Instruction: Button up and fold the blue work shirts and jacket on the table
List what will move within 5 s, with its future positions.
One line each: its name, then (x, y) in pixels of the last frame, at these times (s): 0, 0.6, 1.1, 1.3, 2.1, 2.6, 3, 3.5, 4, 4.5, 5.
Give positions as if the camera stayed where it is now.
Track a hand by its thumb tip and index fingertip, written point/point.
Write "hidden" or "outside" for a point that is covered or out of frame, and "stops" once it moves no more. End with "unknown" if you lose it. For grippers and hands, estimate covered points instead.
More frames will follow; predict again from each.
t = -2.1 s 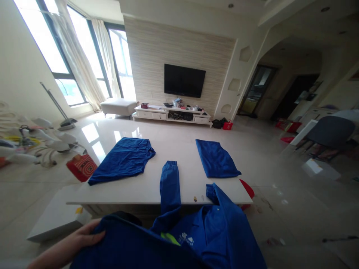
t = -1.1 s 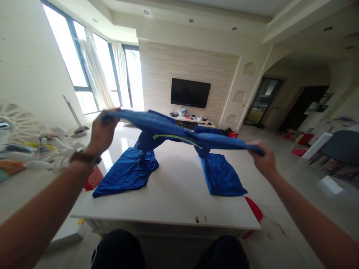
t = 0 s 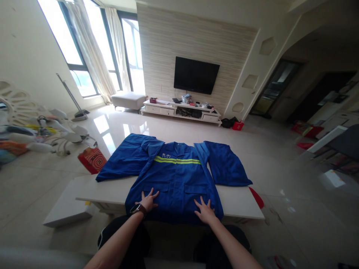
blue work jacket with yellow reflective stripes: (177, 178) (176, 171) (175, 168) (176, 168) (177, 168) (177, 169) (177, 169) (177, 169) stops
left hand: (159, 205)/(159, 191) (161, 189)/(162, 180) (178, 183)/(177, 183) (179, 179)/(176, 187) (181, 182)/(181, 189) (181, 184)/(181, 190) (180, 187)/(181, 191) (182, 209)/(177, 212) (176, 189)/(175, 188) (177, 189)/(177, 192) (178, 190)/(176, 194)
right hand: (196, 212)/(194, 199) (191, 194)/(190, 188) (179, 206)/(173, 203) (182, 191)/(179, 188) (181, 179)/(181, 182) (182, 179)/(181, 182) (182, 180)/(182, 184) (194, 174)/(194, 177) (184, 184)/(184, 188) (178, 187)/(182, 188) (183, 188)/(179, 186)

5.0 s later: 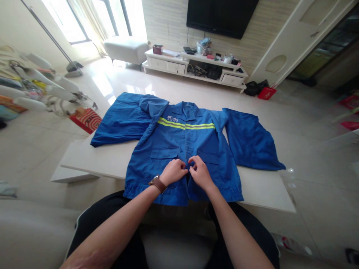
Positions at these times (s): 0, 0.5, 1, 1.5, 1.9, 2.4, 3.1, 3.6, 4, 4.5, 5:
blue work jacket with yellow reflective stripes: (185, 146) (186, 148) (186, 148) (185, 148) (186, 148) (185, 148) (184, 152) (182, 157) stops
left hand: (185, 170)/(183, 175) (185, 172)/(183, 176) (182, 168)/(186, 166) (183, 168)/(186, 169) (183, 167)/(186, 167) (182, 169)/(187, 169) (184, 164)/(182, 162) (178, 163)/(182, 162) (180, 165)/(182, 167) stops
right hand: (192, 168)/(187, 165) (190, 170)/(188, 170) (189, 168)/(188, 168) (190, 166)/(188, 166) (188, 168)/(187, 168) (192, 164)/(189, 165) (193, 173)/(197, 174) (187, 168)/(197, 178) (183, 169)/(187, 166) (183, 168)/(187, 164) (195, 166)/(192, 165)

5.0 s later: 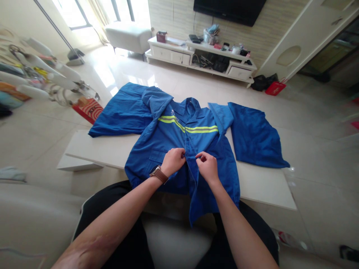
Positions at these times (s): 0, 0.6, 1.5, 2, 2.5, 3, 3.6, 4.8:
left hand: (182, 157)/(185, 159) (183, 159)/(185, 162) (187, 160)/(190, 159) (188, 160)/(192, 160) (188, 161)/(191, 161) (187, 162)/(189, 163) (188, 161)/(191, 159) (186, 167)/(187, 167)
right hand: (198, 160)/(195, 159) (188, 166)/(188, 157) (194, 161)/(192, 163) (195, 158)/(194, 158) (195, 157)/(194, 159) (195, 159)/(196, 160) (196, 159)/(194, 160) (191, 168)/(188, 168)

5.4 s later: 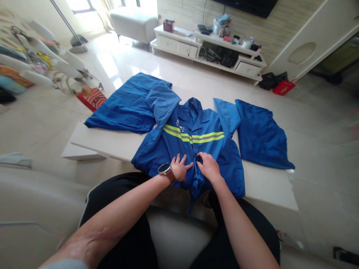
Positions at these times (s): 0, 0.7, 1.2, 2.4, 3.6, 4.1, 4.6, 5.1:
left hand: (183, 182)/(192, 164) (190, 174)/(192, 165) (196, 156)/(196, 152) (195, 162)/(201, 163) (196, 164)/(196, 160) (195, 164)/(195, 159) (200, 147)/(201, 142) (197, 143)/(203, 145)
right hand: (200, 161)/(196, 157) (201, 157)/(198, 157) (200, 157)/(198, 156) (209, 151)/(207, 150) (202, 154)/(199, 150) (202, 150)/(200, 152) (205, 145)/(204, 147) (208, 144)/(203, 144)

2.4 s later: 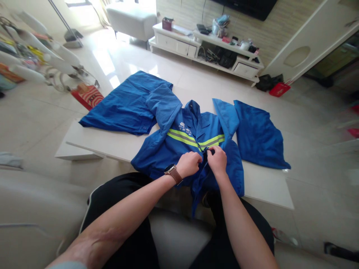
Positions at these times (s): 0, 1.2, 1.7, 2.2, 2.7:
left hand: (195, 163)/(201, 164) (196, 165)/(196, 161) (195, 164)/(195, 159) (200, 148)/(201, 142) (198, 144)/(203, 146)
right hand: (209, 151)/(207, 151) (201, 155)/(199, 150) (202, 150)/(199, 152) (205, 146)/(204, 148) (208, 145)/(203, 144)

